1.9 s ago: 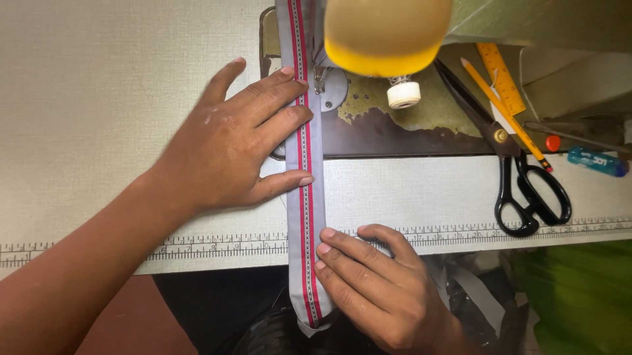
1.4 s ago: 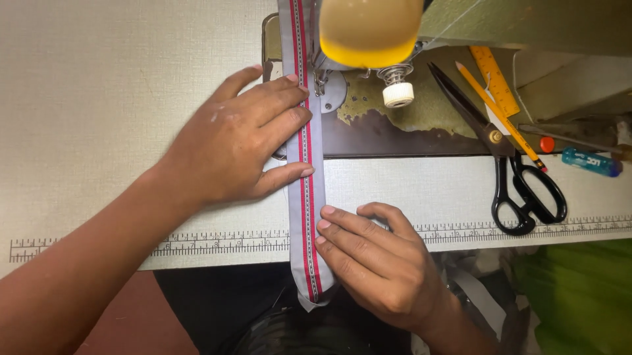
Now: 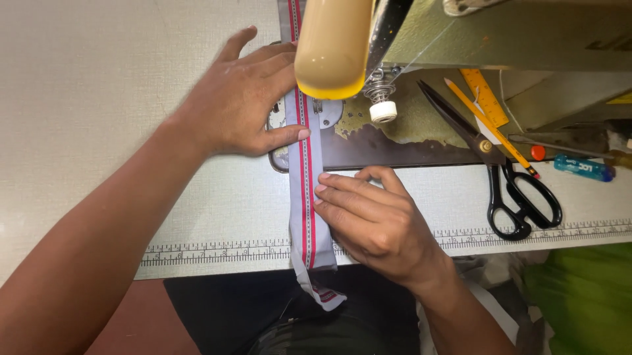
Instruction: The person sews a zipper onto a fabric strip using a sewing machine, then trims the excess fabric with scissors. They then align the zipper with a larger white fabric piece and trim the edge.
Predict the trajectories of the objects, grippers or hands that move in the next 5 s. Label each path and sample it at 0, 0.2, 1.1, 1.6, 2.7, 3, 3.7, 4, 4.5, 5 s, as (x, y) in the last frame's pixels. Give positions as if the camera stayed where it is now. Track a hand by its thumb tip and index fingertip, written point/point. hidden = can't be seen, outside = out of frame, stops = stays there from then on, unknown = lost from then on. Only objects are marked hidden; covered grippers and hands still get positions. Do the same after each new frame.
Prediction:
gray fabric strip with red striped trim: (304, 148) (302, 148) (304, 211) (305, 228) (312, 243) (313, 240) (315, 224) (318, 238) (317, 221) (310, 206)
left hand: (307, 136)/(318, 67) (306, 123)/(319, 61) (297, 304)/(281, 267) (300, 338)/(286, 315) (324, 296)/(327, 294) (328, 294)/(327, 296) (314, 294)/(303, 300) (323, 216)/(319, 182) (320, 211)/(316, 160) (315, 212)/(313, 145)
right hand: (326, 212)/(315, 209) (323, 203)/(312, 195) (342, 309)/(341, 296) (318, 313)/(317, 309) (322, 311)/(341, 322) (325, 312)/(342, 320) (332, 285)/(325, 278) (331, 286)/(326, 282) (335, 288)/(331, 286) (330, 289)/(325, 287)

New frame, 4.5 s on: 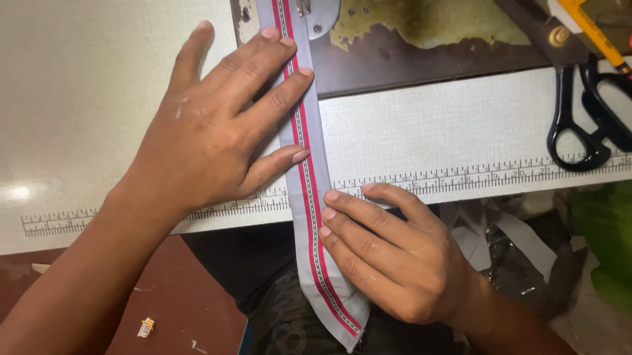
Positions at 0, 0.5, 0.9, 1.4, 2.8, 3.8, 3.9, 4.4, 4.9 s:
gray fabric strip with red striped trim: (306, 163) (294, 144) (285, 127) (288, 119) (298, 114) (284, 100) (282, 99) (279, 74) (299, 143)
left hand: (311, 149)/(301, 78) (306, 151)/(293, 54) (297, 150)/(300, 59) (298, 129)/(306, 39) (295, 124)/(301, 78) (297, 114)/(292, 67) (293, 116)/(290, 66) (310, 175)/(302, 141) (320, 303)/(317, 280)
right hand: (331, 247)/(329, 242) (324, 250)/(320, 245) (313, 246)/(309, 237) (316, 225)/(312, 219) (324, 193)/(321, 186) (311, 149)/(298, 149) (309, 147)/(296, 143) (351, 178)/(345, 163) (332, 240)/(370, 228)

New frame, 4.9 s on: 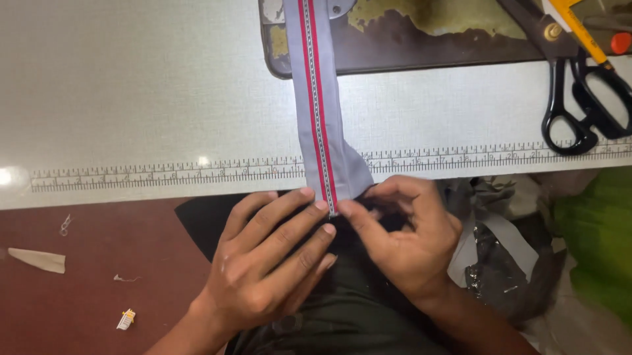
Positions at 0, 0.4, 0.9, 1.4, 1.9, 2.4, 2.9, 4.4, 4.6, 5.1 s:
gray fabric strip with red striped trim: (319, 104) (322, 117) (322, 130) (325, 136) (324, 133) (322, 133) (327, 118) (304, 45) (306, 34) (312, 56)
left hand: (334, 250)/(330, 231) (324, 207)/(340, 217) (333, 209)/(334, 226) (338, 206)/(338, 213) (334, 209)/(337, 211) (333, 205)/(333, 212) (325, 201)/(311, 209) (319, 96)/(323, 30) (321, 79)/(323, 16) (326, 101)/(322, 37)
right hand: (342, 202)/(379, 191) (347, 215)/(358, 197) (350, 214)/(347, 212) (356, 207)/(348, 218) (351, 209)/(349, 228) (355, 204)/(356, 204) (357, 206)/(348, 196) (336, 191)/(333, 196) (333, 178)/(332, 182) (342, 166)/(338, 171)

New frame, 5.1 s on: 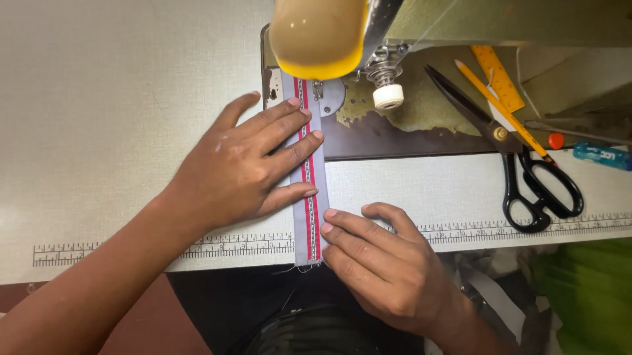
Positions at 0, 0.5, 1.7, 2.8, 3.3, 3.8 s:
gray fabric strip with red striped trim: (308, 158) (305, 146) (301, 101) (295, 83) (293, 71) (288, 23)
left hand: (319, 189)/(316, 139) (313, 168)/(314, 122) (318, 190)/(313, 148) (313, 160)/(306, 119) (307, 142)/(296, 103) (306, 130)/(313, 63)
right hand: (333, 255)/(329, 256) (328, 235)/(327, 237) (323, 219)/(320, 204) (318, 204)/(317, 158) (316, 188)/(319, 147) (324, 179)/(319, 130)

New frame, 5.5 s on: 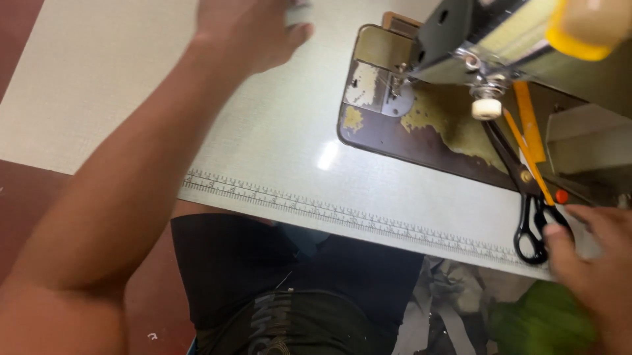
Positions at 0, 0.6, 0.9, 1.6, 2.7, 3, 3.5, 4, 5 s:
gray fabric strip with red striped trim: (299, 5) (268, 119) (268, 122) (288, 200) (312, 130) (325, 121) (329, 134) (321, 152) (332, 182)
black tailor's scissors: (526, 180) (462, 229) (358, 241) (512, 176) (512, 178) (512, 178) (512, 178) (500, 213) (409, 304)
left hand: (308, 26)/(296, 1) (300, 201)/(298, 179) (311, 213)/(303, 177) outside/(295, 342) (351, 194)/(348, 131) (339, 128)/(336, 55) (337, 202)/(343, 191) (330, 194)/(326, 196) (334, 189)/(320, 196)
right hand: (557, 229)/(569, 206) (489, 287)/(476, 281) (392, 309)/(379, 300) (485, 229)/(489, 203) (349, 275)/(338, 276) (352, 286)/(338, 279) (489, 266)/(492, 262) (506, 272)/(511, 263) outside

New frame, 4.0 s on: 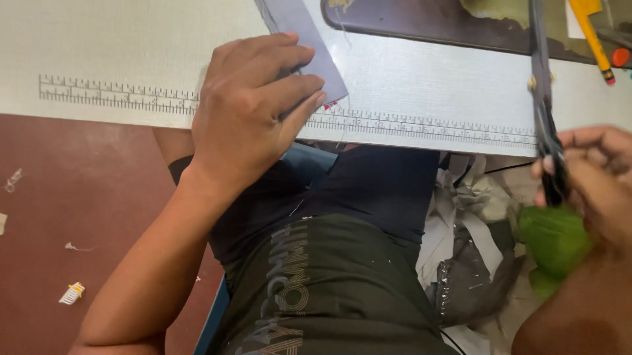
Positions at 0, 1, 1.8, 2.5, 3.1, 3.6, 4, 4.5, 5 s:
gray fabric strip with red striped trim: (301, 30) (321, 69) (323, 84) (326, 87) (322, 110) (328, 108) (330, 102) (332, 100) (343, 100)
black tailor's scissors: (541, 89) (433, 198) (424, 212) (376, 191) (384, 234) (376, 217) (375, 207) (375, 205) (376, 197)
left hand: (323, 89)/(317, 91) (325, 78)/(310, 91) (322, 86)/(312, 98) (330, 93)/(316, 113) (335, 167)/(338, 165) (350, 165)/(350, 183) (350, 179)/(348, 198) (355, 190)/(311, 209) (358, 177)/(312, 196)
right hand: (547, 159)/(554, 149) (503, 275)/(449, 266) (499, 291)/(453, 273) (409, 278)/(399, 257) (412, 325)/(407, 298) (400, 304)/(393, 279) (390, 290)/(388, 276) (388, 286)/(387, 274) (394, 283)/(388, 265)

